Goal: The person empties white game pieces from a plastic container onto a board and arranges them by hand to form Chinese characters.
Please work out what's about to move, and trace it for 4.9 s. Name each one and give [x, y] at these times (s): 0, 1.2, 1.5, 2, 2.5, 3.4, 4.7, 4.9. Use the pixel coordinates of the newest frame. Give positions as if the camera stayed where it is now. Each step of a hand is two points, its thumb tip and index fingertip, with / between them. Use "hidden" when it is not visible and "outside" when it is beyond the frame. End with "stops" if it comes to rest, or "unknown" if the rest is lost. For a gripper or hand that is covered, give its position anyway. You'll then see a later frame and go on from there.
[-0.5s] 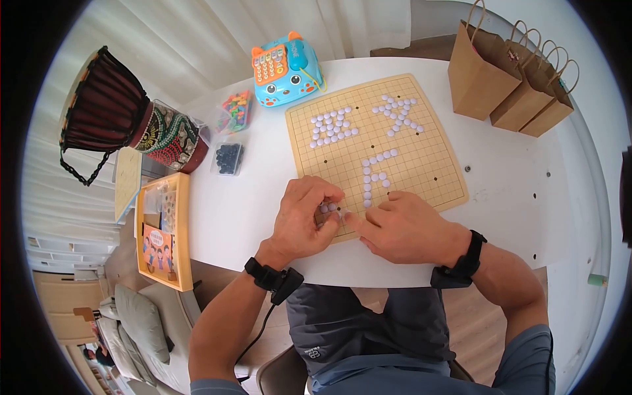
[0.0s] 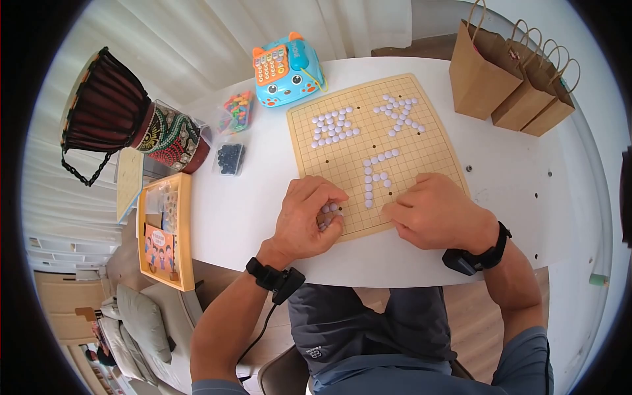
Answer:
white game piece: [383, 207] [388, 191] stops
white game piece: [341, 212] [341, 212] [341, 212] [341, 219] [347, 220] [377, 193] stops
right hand: [402, 223]/[408, 219] [396, 220]/[401, 217] [379, 236]/[365, 223] [373, 239]/[350, 223] [374, 240]/[362, 226] [397, 215]/[397, 207] [395, 197]/[392, 190] [395, 196]/[390, 187]

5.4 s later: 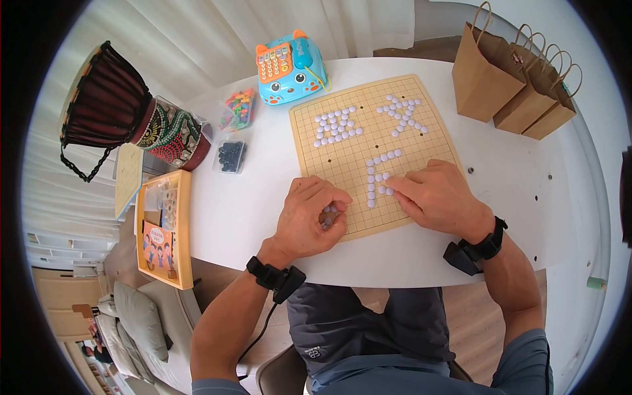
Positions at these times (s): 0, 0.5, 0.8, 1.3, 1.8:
left hand: [335, 214]/[343, 207] [336, 214]/[343, 206] [338, 214]/[344, 201] [344, 208]/[338, 186] [325, 226]/[315, 197]
right hand: [399, 195]/[397, 187] [400, 185]/[397, 174] [414, 166]/[413, 161] [428, 154]/[428, 153] [426, 157]/[428, 159]

